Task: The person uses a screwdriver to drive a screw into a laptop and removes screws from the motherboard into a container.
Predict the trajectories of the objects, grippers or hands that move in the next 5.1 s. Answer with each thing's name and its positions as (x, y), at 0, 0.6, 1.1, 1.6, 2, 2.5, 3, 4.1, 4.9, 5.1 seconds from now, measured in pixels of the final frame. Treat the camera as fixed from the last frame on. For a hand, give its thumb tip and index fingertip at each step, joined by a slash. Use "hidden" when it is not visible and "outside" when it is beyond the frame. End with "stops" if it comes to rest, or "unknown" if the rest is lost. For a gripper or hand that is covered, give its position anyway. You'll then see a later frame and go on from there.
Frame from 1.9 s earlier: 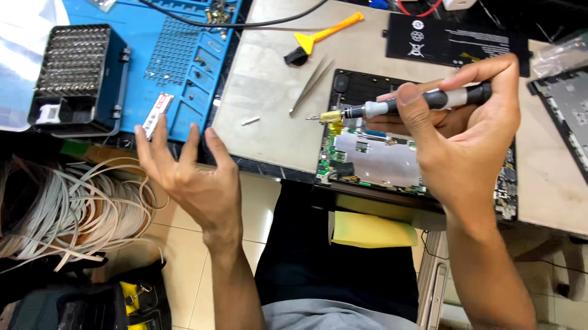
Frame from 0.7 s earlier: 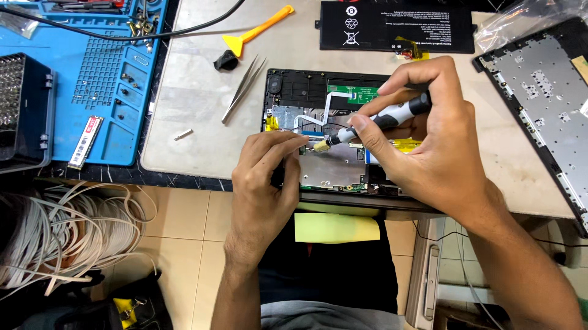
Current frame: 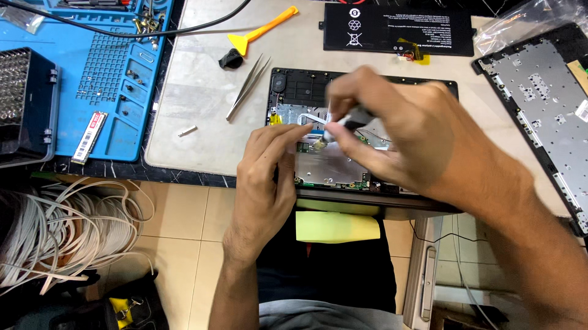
black and grey precision screwdriver: (347, 124) (312, 132) (310, 123) (311, 122) hidden hidden hidden hidden hidden (314, 122)
left hand: (286, 149)/(310, 126) (324, 117)/(299, 135) (333, 98)/(310, 88) (329, 110)/(326, 89) (336, 122)/(344, 119) (319, 133)/(322, 133) (329, 125)/(322, 127) (331, 133)/(331, 134) (327, 118)/(296, 116) (332, 123)/(341, 104)
right hand: (335, 128)/(335, 109) (293, 89)/(309, 87) (293, 79)/(290, 56) (295, 81)/(278, 53) (294, 96)/(273, 59) (294, 98)/(265, 56) (302, 76)/(276, 52) (308, 76)/(290, 53) (313, 72)/(295, 38) (305, 74)/(292, 38)

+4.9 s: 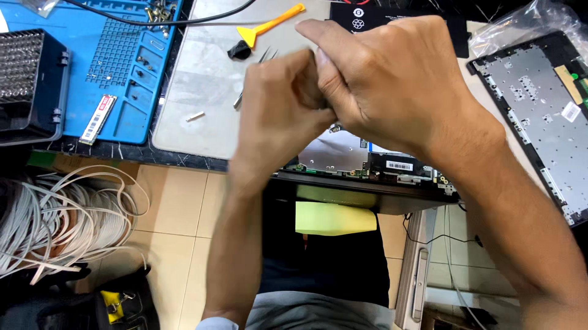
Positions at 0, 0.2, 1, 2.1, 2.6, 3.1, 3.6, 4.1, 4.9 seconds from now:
black and grey precision screwdriver: hidden (322, 105) (365, 87) (164, 93) (175, 89) (277, 82) (404, 105) (412, 127) (355, 145)
left hand: (332, 105)/(305, 100) (339, 106)/(349, 88) (286, 125)/(295, 109) (105, 133)/(104, 126) (120, 127)/(122, 121) (180, 112)/(177, 96) (331, 127)/(336, 104) (307, 123)/(322, 110) (317, 134)/(331, 127)
right hand: (324, 58)/(308, 26) (316, 59)/(304, 26) (339, 95)/(365, 69) (151, 91)/(176, 77) (168, 82)/(189, 71) (271, 76)/(288, 65) (394, 107)/(417, 106) (408, 126)/(437, 110) (362, 137)/(361, 132)

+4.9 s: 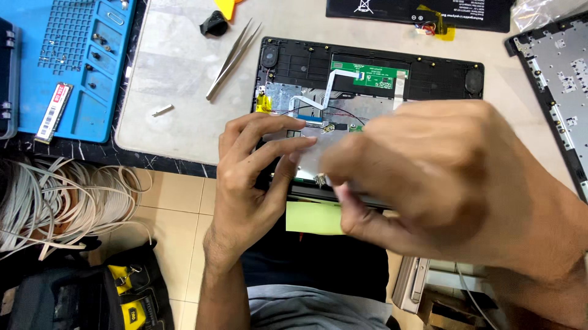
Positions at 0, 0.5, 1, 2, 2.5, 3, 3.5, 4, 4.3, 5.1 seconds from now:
black and grey precision screwdriver: (333, 182) (335, 176) (336, 170) hidden hidden hidden hidden hidden (323, 183) (465, 110)
left hand: (296, 148)/(312, 141) (311, 170)/(329, 166) (310, 167)/(331, 149) (350, 168)/(317, 165) (339, 139)/(310, 127) (333, 191)/(360, 186) (327, 176)/(321, 146) (318, 181)/(306, 178) (343, 193)/(318, 170) (293, 162)/(293, 147)
right hand: (343, 170)/(338, 169) (324, 150)/(298, 140) (316, 176)/(327, 149) (337, 149)/(277, 95) (320, 145)/(265, 79) (328, 153)/(271, 82) (314, 160)/(263, 86) (311, 161)/(258, 92) (335, 158)/(284, 103) (490, 76)/(539, 72)

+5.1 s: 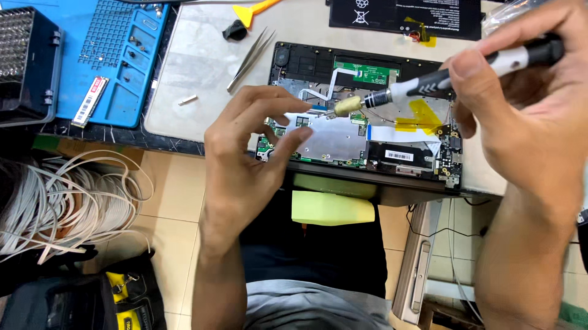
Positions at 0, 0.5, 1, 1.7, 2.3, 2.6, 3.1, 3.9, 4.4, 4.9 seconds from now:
black and grey precision screwdriver: (443, 81) (411, 82) (396, 94) (408, 101) (366, 93) (369, 92) (342, 117) (333, 98) (331, 100) (322, 105)
left hand: (307, 125)/(308, 109) (278, 100)/(287, 101) (291, 104)/(306, 102) (291, 133)/(273, 104) (309, 154)/(263, 86) (308, 151)/(263, 90) (321, 156)/(277, 97) (325, 168)/(276, 94) (325, 167)/(281, 95) (323, 167)/(282, 101)
right hand: (459, 50)/(494, 47) (422, 72)/(453, 63) (398, 96)/(433, 84) (401, 98)/(424, 95) (372, 91)/(381, 87) (389, 98)/(390, 130) (337, 172)/(346, 111) (328, 166)/(364, 130) (330, 168)/(347, 107) (323, 171)/(352, 108)

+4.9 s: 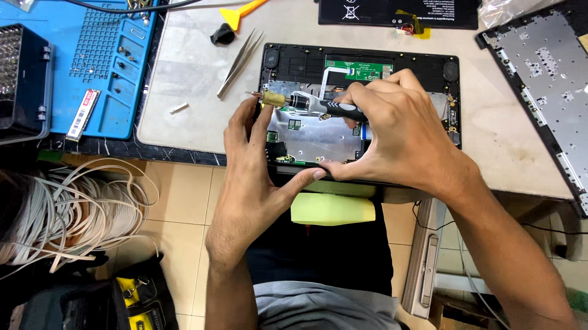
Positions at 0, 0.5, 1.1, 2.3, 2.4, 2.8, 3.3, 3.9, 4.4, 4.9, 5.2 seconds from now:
black and grey precision screwdriver: (316, 105) (318, 105) (320, 108) (321, 107) (323, 107) (325, 103) (318, 107) (322, 105) (305, 98) (279, 145) (281, 152)
left hand: (320, 169)/(274, 105) (318, 172)/(253, 97) (321, 173)/(246, 91) (301, 151)/(262, 90) (303, 165)/(256, 81) (313, 163)/(254, 79) (298, 161)/(267, 118) (289, 158)/(268, 147) (274, 166)/(263, 136) (246, 148)/(252, 132) (252, 150)/(263, 137)
right hand: (320, 172)/(347, 107) (324, 171)/(346, 108) (326, 170)/(342, 104) (328, 167)/(339, 103) (326, 168)/(338, 103) (325, 169)/(337, 103) (319, 170)/(343, 107) (322, 168)/(339, 103) (307, 138)/(317, 120) (281, 166)/(303, 157) (282, 169)/(316, 167)

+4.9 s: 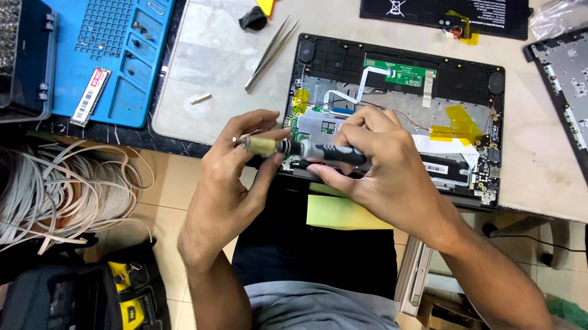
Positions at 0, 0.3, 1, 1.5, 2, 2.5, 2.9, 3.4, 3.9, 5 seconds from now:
black and grey precision screwdriver: (311, 150) (312, 158) (317, 150) (317, 144) (331, 135) (446, 73) (483, 78) (519, 167) (567, 182) (544, 165)
left hand: (278, 152)/(287, 136) (284, 155)/(297, 141) (289, 147)/(295, 140) (284, 139)/(294, 132) (292, 141)/(296, 136) (290, 141)/(296, 141) (281, 149)/(299, 143) (394, 174)/(395, 165) (439, 182)/(450, 175) (309, 158)/(315, 156)
right hand: (311, 172)/(336, 165) (312, 177)/(352, 178) (317, 168)/(345, 160) (316, 165)/(345, 165) (328, 164)/(352, 153) (454, 86)/(451, 109) (496, 92)/(501, 102) (506, 173)/(496, 178) (546, 186)/(553, 189) (319, 133)/(316, 126)

